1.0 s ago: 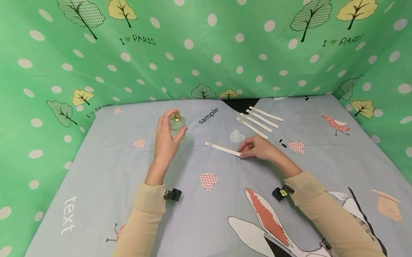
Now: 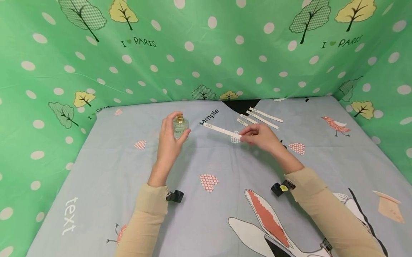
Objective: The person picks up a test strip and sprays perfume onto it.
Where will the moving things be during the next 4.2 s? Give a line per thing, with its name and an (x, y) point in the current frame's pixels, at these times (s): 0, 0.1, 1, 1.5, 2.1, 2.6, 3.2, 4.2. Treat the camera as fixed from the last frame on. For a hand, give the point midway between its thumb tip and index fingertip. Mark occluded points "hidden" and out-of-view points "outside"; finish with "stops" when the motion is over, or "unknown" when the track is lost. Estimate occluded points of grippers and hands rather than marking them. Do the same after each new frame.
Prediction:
glass perfume bottle with gold nozzle: (180, 126) (181, 126) (187, 130) (188, 130) (184, 127) (184, 126) (187, 129) (191, 137)
white paper test strip: (223, 131) (222, 129) (216, 124) (214, 124) (222, 123) (237, 123) (249, 129) (249, 133)
left hand: (182, 121) (183, 121) (189, 124) (190, 124) (185, 121) (182, 122) (185, 125) (191, 133)
right hand: (239, 137) (239, 135) (233, 130) (231, 130) (238, 130) (252, 131) (262, 135) (268, 138)

